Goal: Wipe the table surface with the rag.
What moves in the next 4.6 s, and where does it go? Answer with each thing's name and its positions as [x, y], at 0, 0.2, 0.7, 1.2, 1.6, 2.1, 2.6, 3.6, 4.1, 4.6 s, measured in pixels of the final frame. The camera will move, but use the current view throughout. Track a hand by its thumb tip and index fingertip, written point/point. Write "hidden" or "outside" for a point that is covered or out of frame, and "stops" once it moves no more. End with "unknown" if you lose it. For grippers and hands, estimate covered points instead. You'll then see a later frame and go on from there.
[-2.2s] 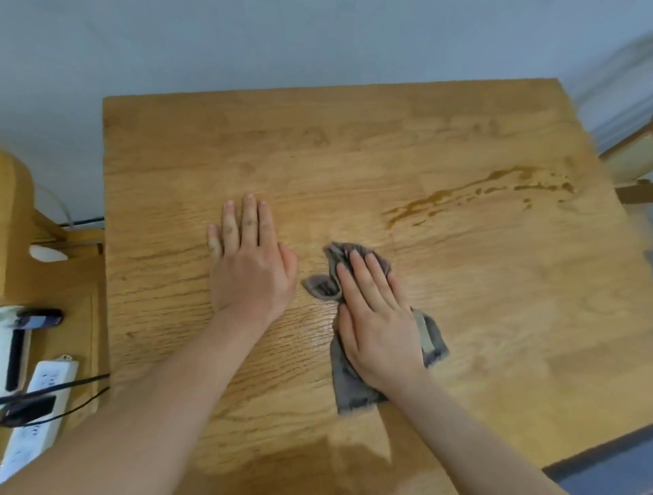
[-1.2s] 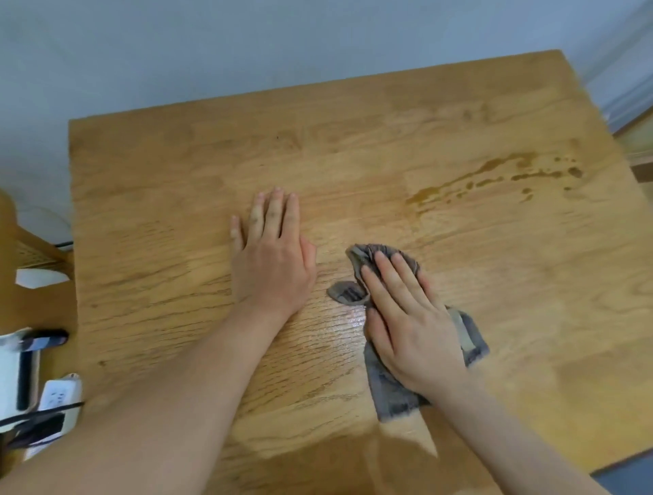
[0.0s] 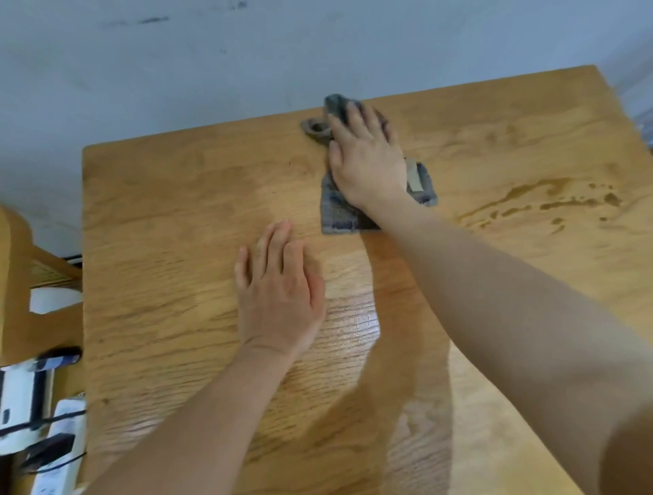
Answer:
gray cloth rag: [367, 168] [345, 252] [442, 311] [441, 348] [407, 380] [420, 299] [468, 297] [368, 190] [343, 163] [418, 238]
left hand: [308, 265]/[301, 249] [303, 271]/[298, 247] [302, 274]/[297, 249] [301, 278]/[298, 251] [312, 287]/[305, 252] [314, 284]/[320, 247] [344, 237]/[345, 205] [347, 226]/[337, 212] [349, 226]/[337, 222] [343, 227]/[340, 223]
right hand: [334, 143]/[331, 117] [312, 239]/[299, 213] [409, 285]/[408, 249] [420, 310]/[425, 275] [387, 340]/[395, 301] [398, 263]/[410, 229] [447, 259]/[452, 232] [337, 164]/[331, 157] [304, 156]/[297, 144] [382, 219]/[378, 186]

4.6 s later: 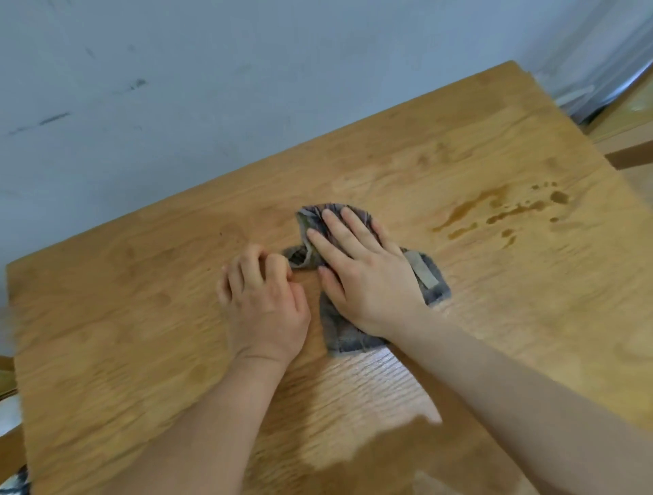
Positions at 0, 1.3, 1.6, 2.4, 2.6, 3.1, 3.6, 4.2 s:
gray cloth rag: [365, 280] [418, 249] [531, 310] [486, 372] [585, 389] [630, 412] [606, 356] [499, 284]
left hand: [285, 285]/[282, 281] [285, 279]/[280, 265] [291, 285]/[284, 267] [411, 372]/[398, 315] [408, 374]/[396, 317] [408, 372]/[397, 316] [413, 366]/[395, 317] [407, 268]/[383, 230]
right hand: [323, 268]/[314, 234] [389, 225]/[397, 193] [509, 275]/[518, 242] [456, 338]/[469, 295] [558, 351]/[564, 311] [598, 373]/[605, 330] [573, 325]/[568, 281] [460, 265]/[455, 225]

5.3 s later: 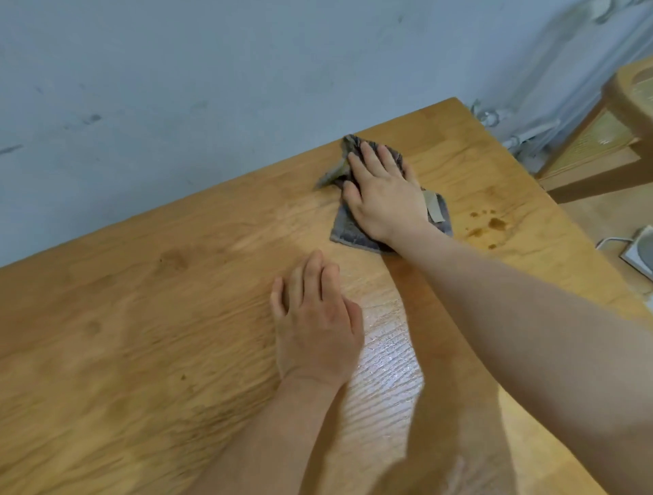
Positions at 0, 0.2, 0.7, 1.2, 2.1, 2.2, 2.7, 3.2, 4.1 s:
gray cloth rag: [384, 198] [293, 216] [355, 224] [388, 234] [512, 253] [510, 289] [474, 290] [470, 270] [466, 221]
left hand: [341, 298]/[330, 274] [339, 302]/[326, 275] [344, 303]/[328, 275] [339, 301]/[335, 295] [404, 277]/[396, 250] [403, 279]/[392, 252] [406, 277]/[392, 253] [406, 277]/[390, 255] [404, 276]/[387, 253]
right hand: [350, 179]/[356, 152] [250, 216]/[240, 199] [320, 222]/[310, 200] [358, 231]/[350, 200] [489, 238]/[486, 208] [482, 273]/[478, 239] [440, 285]/[432, 250] [442, 266]/[424, 236] [434, 210]/[427, 183]

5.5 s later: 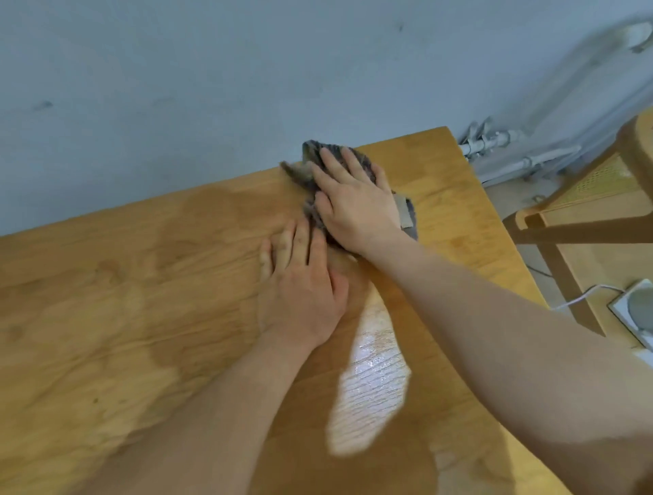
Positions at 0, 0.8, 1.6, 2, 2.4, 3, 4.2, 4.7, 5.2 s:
gray cloth rag: [351, 198] [415, 194] [397, 173] [430, 155] [456, 268] [452, 268] [547, 348] [462, 203] [423, 143]
left hand: [331, 265]/[314, 225] [333, 264]/[327, 230] [366, 246]/[341, 208] [365, 242]/[342, 203] [362, 245]/[348, 209] [378, 296]/[361, 250] [384, 295]/[376, 249] [433, 254]/[412, 211] [435, 253]/[411, 210]
right hand: [322, 188]/[314, 161] [389, 189]/[392, 158] [369, 165]/[364, 142] [413, 139]/[426, 119] [432, 268]/[426, 227] [426, 262]/[425, 223] [551, 310]/[561, 350] [478, 182]/[477, 198] [443, 122]/[433, 137]

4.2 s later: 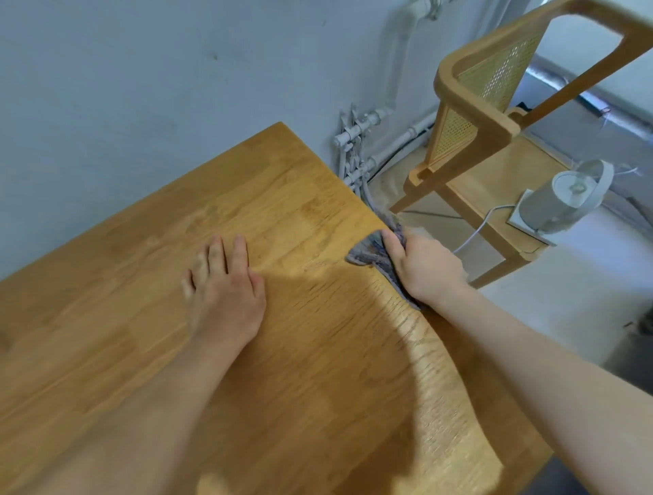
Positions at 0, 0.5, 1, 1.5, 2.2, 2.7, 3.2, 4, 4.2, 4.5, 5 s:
gray cloth rag: [396, 260] [308, 174] [264, 138] [329, 195] [485, 362] [479, 350] [523, 412] [475, 459] outside outside outside
left hand: [249, 267]/[235, 233] [286, 220]/[260, 193] [286, 219]/[259, 193] [284, 222]/[259, 196] [303, 231]/[296, 207] [429, 362]/[425, 309] [429, 426]/[426, 366] [425, 420]/[425, 366] [412, 452]/[425, 397] outside outside
right hand: [385, 229]/[407, 258] [307, 152]/[321, 167] [271, 117]/[271, 131] [333, 177]/[339, 181] [501, 330]/[498, 347] [505, 321]/[500, 358] [570, 404]/[553, 392] [508, 463]/[529, 455] outside outside outside

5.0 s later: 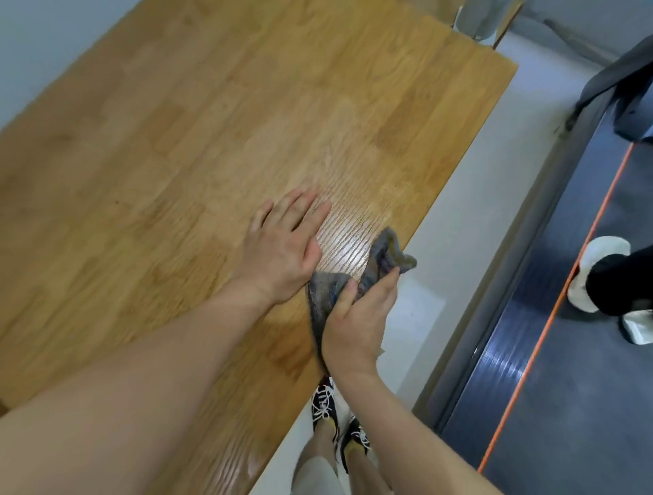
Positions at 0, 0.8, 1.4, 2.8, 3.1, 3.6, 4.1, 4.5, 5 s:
gray cloth rag: [352, 291] [297, 376] outside [110, 451] [93, 419] [33, 368] outside outside [24, 212]
left hand: [312, 238]/[323, 202] [237, 315]/[245, 274] [105, 414]/[124, 368] [89, 444]/[62, 437] [49, 413]/[43, 405] outside outside outside outside
right hand: [352, 278]/[397, 263] [308, 367]/[347, 352] outside [157, 398]/[159, 353] [156, 397]/[157, 349] [37, 265]/[29, 233] [39, 266]/[30, 235] [40, 270]/[34, 235] [38, 251]/[36, 259]

